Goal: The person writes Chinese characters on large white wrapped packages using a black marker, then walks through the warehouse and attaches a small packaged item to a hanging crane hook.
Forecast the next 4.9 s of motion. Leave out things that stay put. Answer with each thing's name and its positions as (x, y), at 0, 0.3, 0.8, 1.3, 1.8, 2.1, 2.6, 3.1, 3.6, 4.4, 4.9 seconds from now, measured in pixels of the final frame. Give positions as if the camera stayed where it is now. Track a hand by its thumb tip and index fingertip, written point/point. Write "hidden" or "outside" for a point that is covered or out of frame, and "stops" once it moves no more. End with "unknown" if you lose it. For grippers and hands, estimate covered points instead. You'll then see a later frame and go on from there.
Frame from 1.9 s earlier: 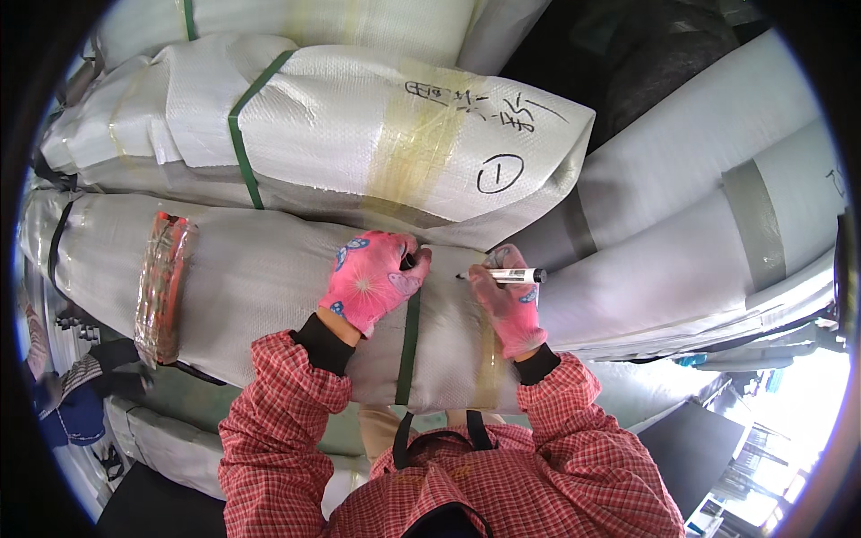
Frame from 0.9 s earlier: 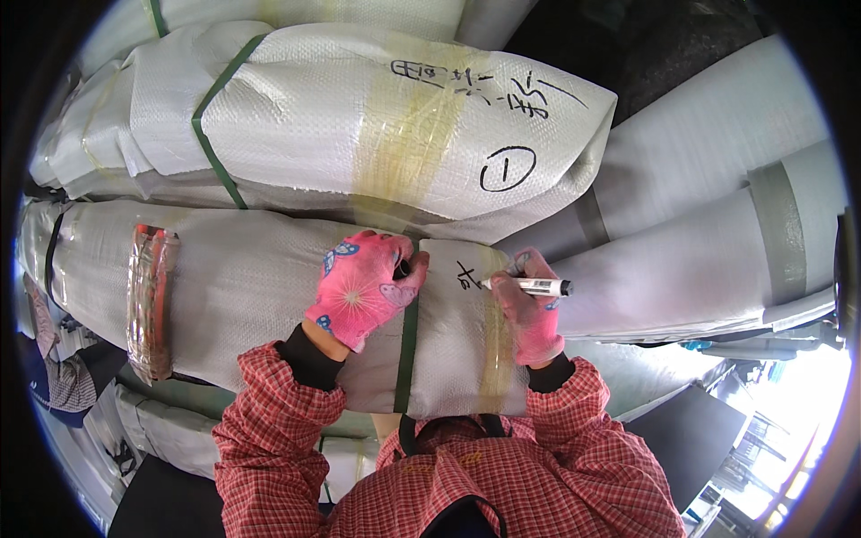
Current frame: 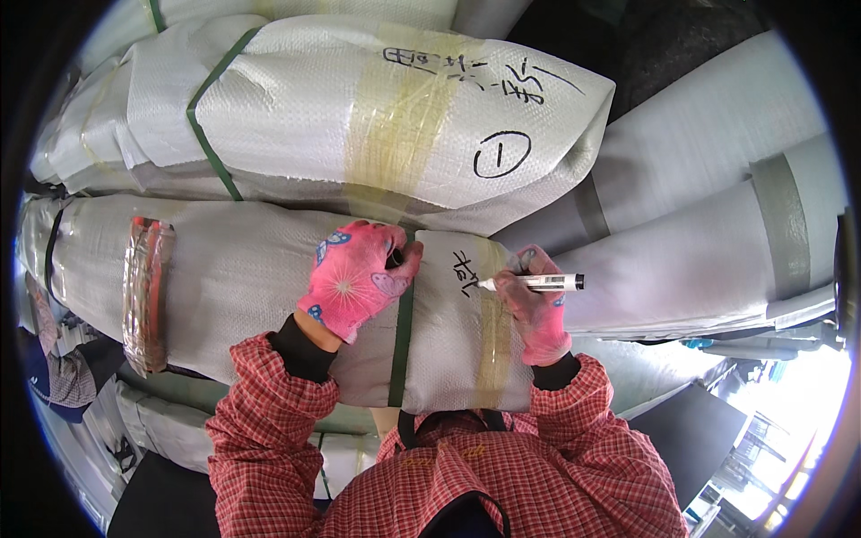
white marker pen with black ends: (535, 282) (532, 289) (550, 307) (553, 313) (549, 330) (568, 336) (561, 354) (578, 342) (575, 366) (575, 368) (570, 381)
black marker cap: (396, 257) (397, 255) (396, 256) (394, 256) (392, 254) (390, 253) (386, 250) (380, 244) (371, 234) (364, 228) (362, 225)
left hand: (414, 248)/(386, 261) (416, 249)/(386, 261) (417, 247)/(386, 259) (416, 247)/(385, 258) (416, 246)/(385, 256) (414, 246)/(383, 255) (411, 244)/(378, 255) (408, 238)/(379, 251) (400, 233)/(369, 240) (390, 227)/(362, 241) (387, 224)/(362, 240)
right hand: (496, 275)/(508, 279) (494, 285)/(506, 286) (514, 297)/(525, 300) (510, 311)/(520, 313) (520, 318)/(528, 319) (537, 328)/(548, 325) (528, 342)/(540, 339) (544, 337)/(554, 336) (535, 355)/(550, 355) (540, 358)/(556, 357) (537, 369)/(553, 367)

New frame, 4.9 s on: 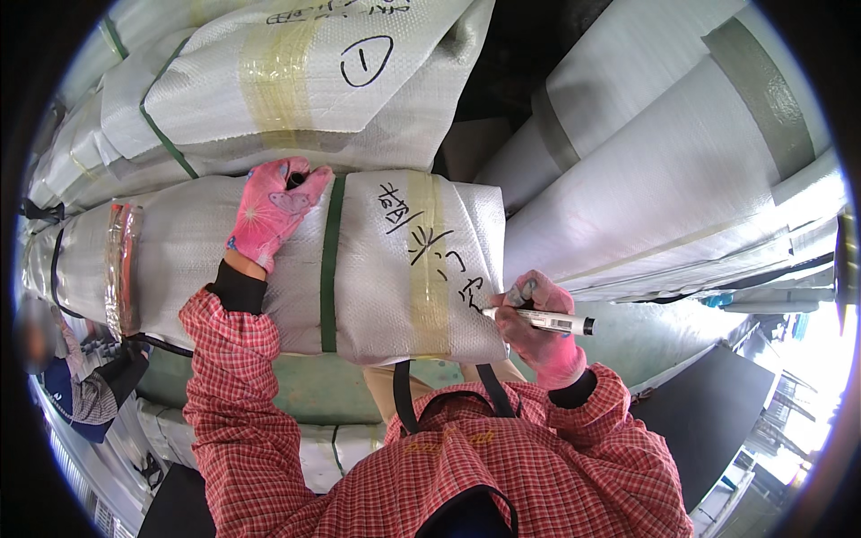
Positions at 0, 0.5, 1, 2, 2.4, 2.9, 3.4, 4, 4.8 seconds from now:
white marker pen with black ends: (542, 320) (555, 312) (550, 318) (465, 394) (453, 383) (456, 389) (431, 472) (428, 519) hidden
black marker cap: (296, 179) (293, 178) (292, 178) (306, 394) (353, 443) (356, 445) (350, 468) hidden hidden
left hand: (321, 175)/(297, 192) (321, 175)/(302, 191) (319, 172)/(301, 190) (327, 379)/(310, 391) (367, 433)/(357, 444) (370, 438)/(359, 448) (369, 467)/(357, 468) (415, 519)/(403, 514) outside/(318, 534)
right hand: (499, 308)/(518, 304) (513, 299)/(530, 300) (511, 303)/(525, 302) (455, 369)/(467, 374) (441, 359)/(451, 366) (447, 369)/(454, 363) (420, 474)/(426, 468) (420, 534)/(429, 529) outside

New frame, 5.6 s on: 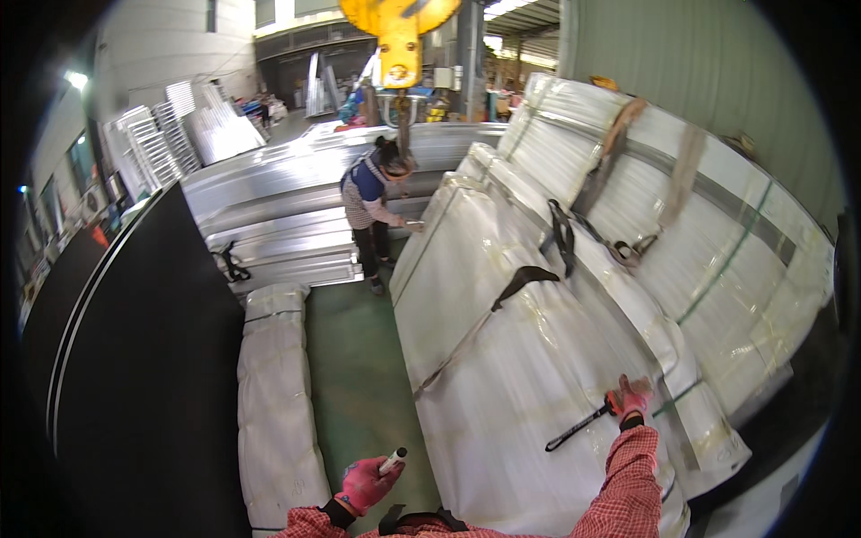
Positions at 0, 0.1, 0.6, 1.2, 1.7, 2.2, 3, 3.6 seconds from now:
white marker pen with black ends: (393, 461) (394, 461) (360, 424) (335, 425) (331, 431) (337, 391) (356, 211) (342, 234)
plastic-wrapped orange remote control with strap: (630, 397) (629, 394) (632, 387) (457, 388) (434, 413) (443, 420) (469, 416) (423, 364)
left hand: (402, 467)/(392, 475) (402, 465)/(393, 471) (375, 435)/(378, 437) (354, 431)/(358, 435) (350, 437)/(355, 444) (352, 396)/(355, 400) (366, 220)/(370, 221) (352, 243)/(353, 248)
right hand: (621, 387)/(634, 387) (620, 386)/(639, 383) (638, 396)/(633, 385) (462, 388)/(460, 374) (437, 400)/(437, 385) (452, 402)/(443, 397) (476, 398)/(469, 399) (435, 343)/(429, 343)

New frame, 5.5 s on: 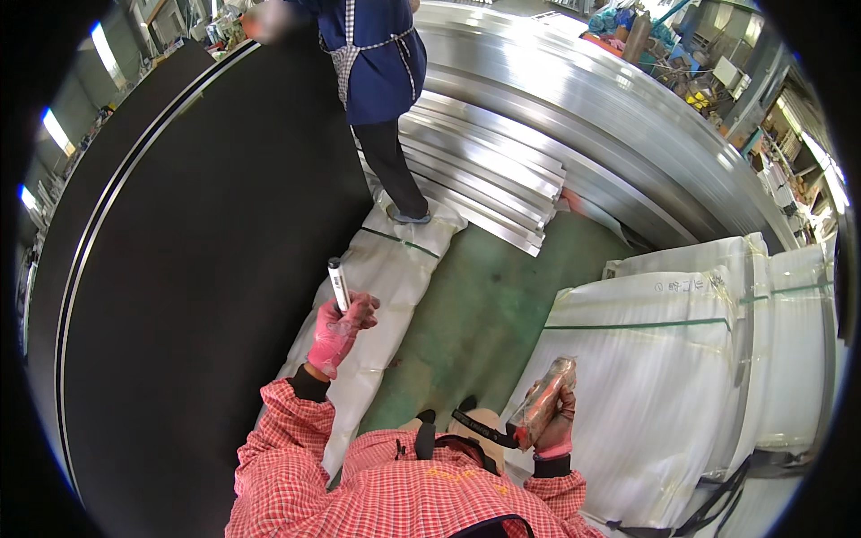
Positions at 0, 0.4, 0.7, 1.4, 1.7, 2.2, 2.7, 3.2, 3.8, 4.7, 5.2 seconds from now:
white marker pen with black ends: (339, 285) (362, 209) (365, 188) (360, 96) (313, 58) (280, 46) (271, 57) (267, 44) (249, 52) (259, 73) (274, 72)
plastic-wrapped orange remote control with strap: (542, 401) (574, 301) (579, 255) (570, 189) (545, 161) (534, 123) (534, 125) (514, 113) (475, 99) (388, 54) (391, 35)
left hand: (362, 298)/(370, 304) (389, 211)/(394, 228) (391, 189)/(394, 206) (380, 99)/(379, 105) (327, 62)/(319, 60) (295, 48)/(271, 52) (284, 54)/(262, 58) (279, 46)/(258, 51) (260, 56)/(246, 69) (260, 77)/(262, 75) (271, 73)/(272, 69)
right hand: (570, 389)/(551, 379) (591, 284)/(574, 281) (594, 238)/(577, 238) (582, 176)/(569, 178) (553, 149)/(543, 150) (541, 110)/(530, 115) (541, 112)/(531, 117) (519, 101)/(509, 106) (478, 88)/(470, 95) (389, 44)/(384, 53) (393, 26)/(387, 35)

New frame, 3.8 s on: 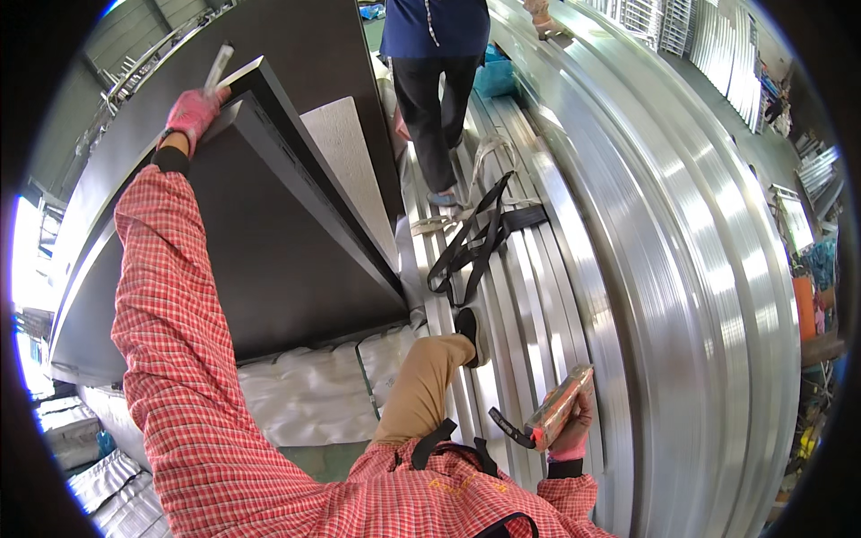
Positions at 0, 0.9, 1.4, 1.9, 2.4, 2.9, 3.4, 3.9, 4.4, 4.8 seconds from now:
white marker pen with black ends: (217, 71) (167, 170) (204, 162) (205, 168) (188, 201) (176, 228) (167, 252) (157, 202) (272, 100) (422, 95)
plastic-wrapped orange remote control with strap: (560, 406) (535, 168) (563, 138) (554, 104) (496, 60) (500, 36) (526, 33) (532, 46) (524, 25) (536, 21)
left hand: (227, 89)/(209, 104) (180, 168)/(171, 177) (200, 163)/(193, 161) (206, 168)/(194, 170) (166, 223)/(172, 230) (179, 213)/(174, 225) (171, 244)/(168, 262) (160, 183)/(154, 206) (263, 99)/(269, 98) (427, 93)/(421, 102)
right hand: (587, 393)/(568, 385) (553, 148)/(534, 156) (583, 118)/(561, 127) (571, 84)/(550, 98) (508, 47)/(495, 56) (510, 22)/(500, 31) (536, 21)/(525, 29) (542, 34)/(533, 41) (534, 14)/(526, 23) (544, 11)/(530, 20)

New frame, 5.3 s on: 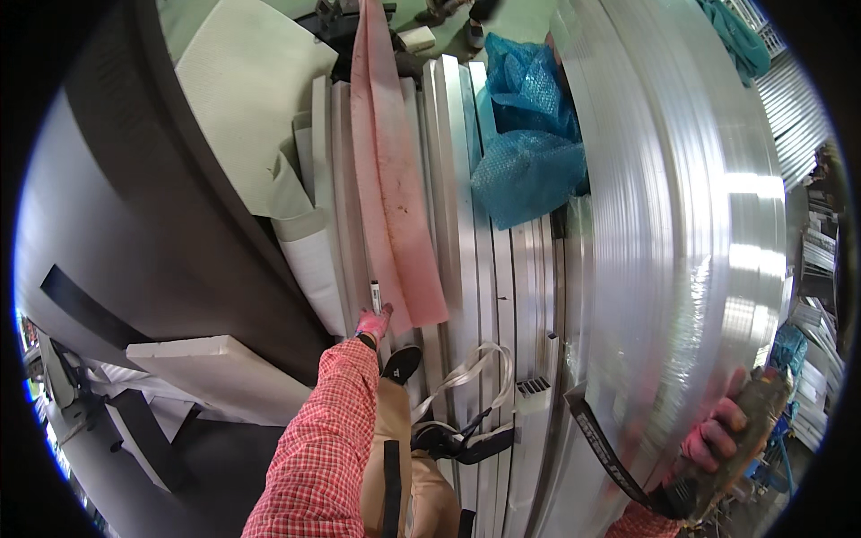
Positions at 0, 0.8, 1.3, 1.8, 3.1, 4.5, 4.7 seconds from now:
white marker pen with black ends: (377, 297) (288, 325) (269, 392) (257, 460) hidden hidden hidden
plastic-wrapped orange remote control with strap: (733, 441) (729, 430) (722, 429) (724, 424) (680, 420) hidden hidden
long pink foam strip: (391, 168) (338, 175) (308, 266) (360, 143) stops
left hand: (390, 304)/(372, 304) (293, 334)/(291, 329) outside (266, 472)/(268, 472) unknown
right hand: (763, 423)/(738, 368) (755, 427)/(733, 365) (746, 425)/(732, 361) (748, 419)/(732, 358) (717, 420)/(688, 371) unknown

